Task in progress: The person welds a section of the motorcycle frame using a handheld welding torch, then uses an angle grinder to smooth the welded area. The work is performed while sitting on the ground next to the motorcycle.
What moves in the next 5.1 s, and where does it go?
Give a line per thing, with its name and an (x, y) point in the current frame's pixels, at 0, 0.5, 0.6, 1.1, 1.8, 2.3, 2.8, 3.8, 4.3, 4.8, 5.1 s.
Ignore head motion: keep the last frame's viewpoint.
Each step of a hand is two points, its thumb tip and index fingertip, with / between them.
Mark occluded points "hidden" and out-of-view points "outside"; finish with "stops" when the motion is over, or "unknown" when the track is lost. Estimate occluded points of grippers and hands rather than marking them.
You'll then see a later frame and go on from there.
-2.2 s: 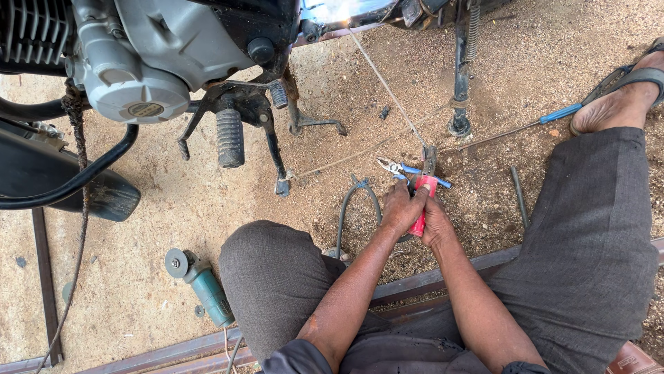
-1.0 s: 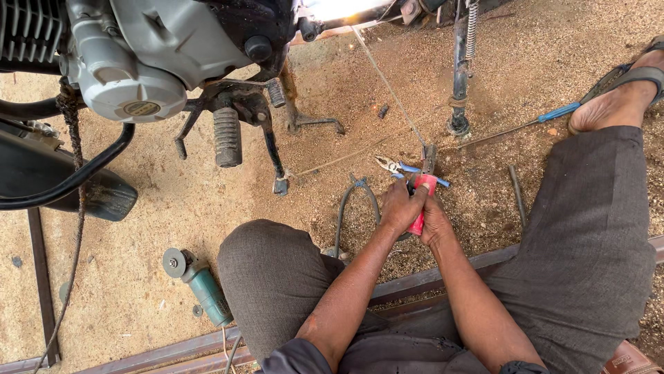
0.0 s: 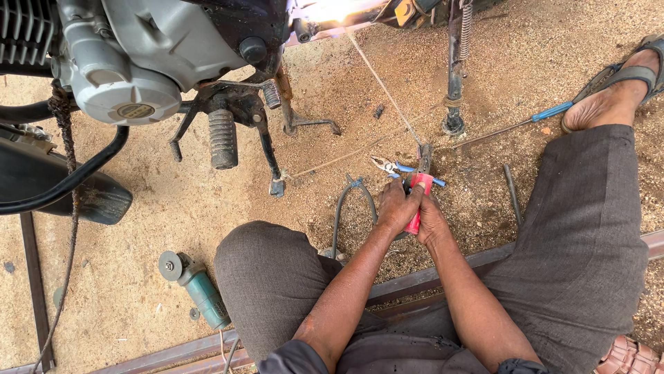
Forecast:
red welding electrode holder with rod: (421, 182) (422, 182) (422, 182) (421, 183) (421, 181) (421, 182) (421, 184) (422, 182) (425, 180) (459, 170) (470, 170)
left hand: (421, 186)/(403, 179) (422, 186)/(403, 180) (421, 187)/(403, 180) (422, 187)/(402, 181) (421, 187)/(404, 178) (421, 188)/(402, 180) (421, 189)/(408, 184) (422, 187)/(402, 180) (425, 183)/(407, 178) (448, 175)/(430, 171) (464, 174)/(444, 166)
right hand: (412, 187)/(404, 185) (413, 187)/(405, 183) (412, 187)/(403, 185) (412, 188)/(404, 184) (412, 187)/(405, 184) (411, 189)/(404, 184) (412, 189)/(405, 183) (411, 189)/(404, 184) (415, 185)/(408, 181) (443, 181)/(449, 171) (457, 180)/(466, 168)

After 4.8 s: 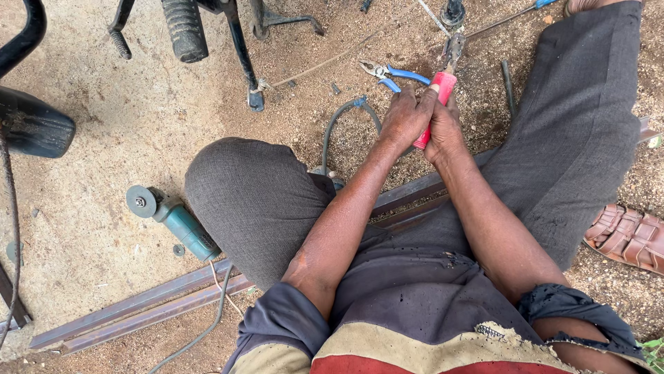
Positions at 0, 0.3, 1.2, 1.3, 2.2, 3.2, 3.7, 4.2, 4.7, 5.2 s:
red welding electrode holder with rod: (443, 83) (457, 80) (464, 83) (465, 83) (521, 76) (514, 79) (517, 82) (509, 76) stops
left hand: (431, 90)/(409, 88) (451, 85)/(426, 80) (474, 98)/(460, 89) (477, 101)/(462, 86) (524, 130)/(502, 81) (527, 126)/(501, 79) (528, 130)/(503, 75) (521, 128)/(500, 82) stops
right hand: (425, 97)/(432, 85) (443, 93)/(452, 79) (451, 97)/(486, 67) (452, 96)/(488, 66) (481, 111)/(577, 63) (473, 102)/(572, 47) (480, 97)/(576, 46) (476, 98)/(568, 45) (470, 98)/(566, 44) (470, 100)/(566, 43)

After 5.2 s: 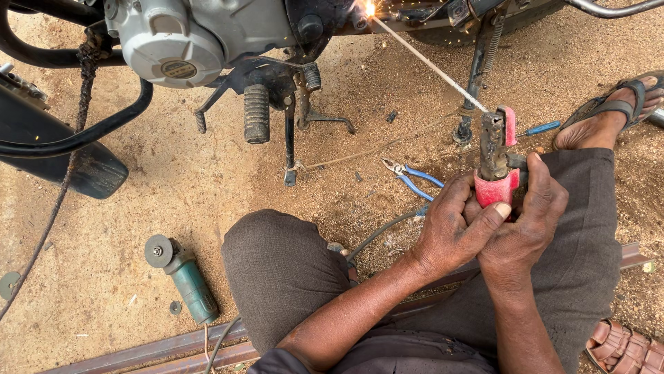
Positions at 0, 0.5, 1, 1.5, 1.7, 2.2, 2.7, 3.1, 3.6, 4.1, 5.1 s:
red welding electrode holder with rod: (495, 179) (498, 183) (489, 182) (487, 183) (487, 182) (486, 181) (484, 181) (485, 181) (488, 187) (483, 188) (480, 186)
right hand: (468, 191)/(532, 164) (470, 194)/(535, 170) (462, 195)/(525, 171) (462, 196)/(523, 171) (458, 196)/(523, 170) (457, 196)/(522, 169) (459, 196)/(520, 169) (460, 195)/(520, 169) (456, 197)/(521, 174) (458, 196)/(517, 171) (456, 196)/(514, 169)

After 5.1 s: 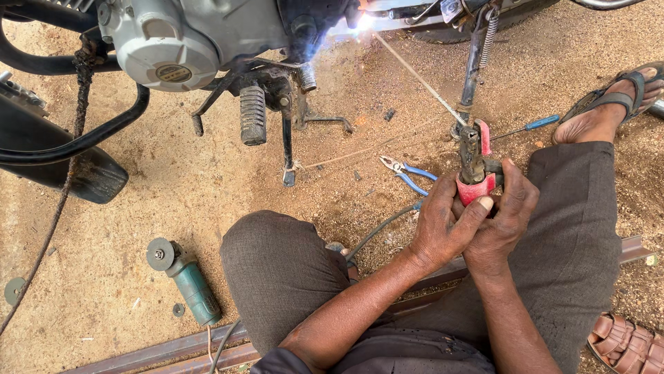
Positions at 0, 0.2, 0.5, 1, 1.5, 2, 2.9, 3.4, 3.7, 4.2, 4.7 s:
left hand: (488, 205)/(475, 182) (488, 205)/(475, 184) (489, 205)/(477, 184) (486, 203)/(475, 179) (486, 204)/(475, 183) (483, 202)/(471, 181) (483, 198)/(467, 170) stops

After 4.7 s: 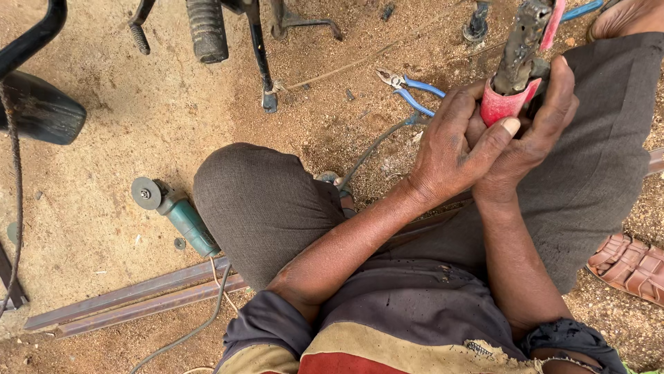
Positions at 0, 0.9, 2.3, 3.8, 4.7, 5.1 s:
red welding electrode holder with rod: (508, 96) (495, 88) (496, 98) (484, 95) stops
left hand: (511, 133)/(490, 94) (502, 124)/(483, 84) (505, 136)/(486, 90) (498, 130)/(479, 90) (495, 128)/(477, 102) (495, 128)/(476, 95)
right hand: (476, 108)/(553, 79) (461, 101)/(539, 70) (462, 110)/(540, 76) (455, 109)/(528, 69) (459, 105)/(524, 68) (454, 109)/(524, 68)

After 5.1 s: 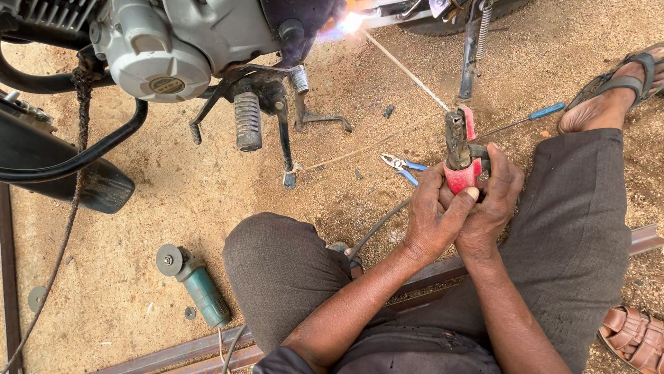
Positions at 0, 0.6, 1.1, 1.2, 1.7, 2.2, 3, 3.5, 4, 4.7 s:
left hand: (474, 195)/(458, 169) (472, 194)/(456, 166) (470, 190)/(456, 166) (470, 191)/(456, 166) (469, 190)/(454, 164) (476, 193)/(458, 163) (471, 183)/(458, 161) (470, 184)/(458, 159) (466, 182)/(453, 161) (470, 182)/(455, 154)

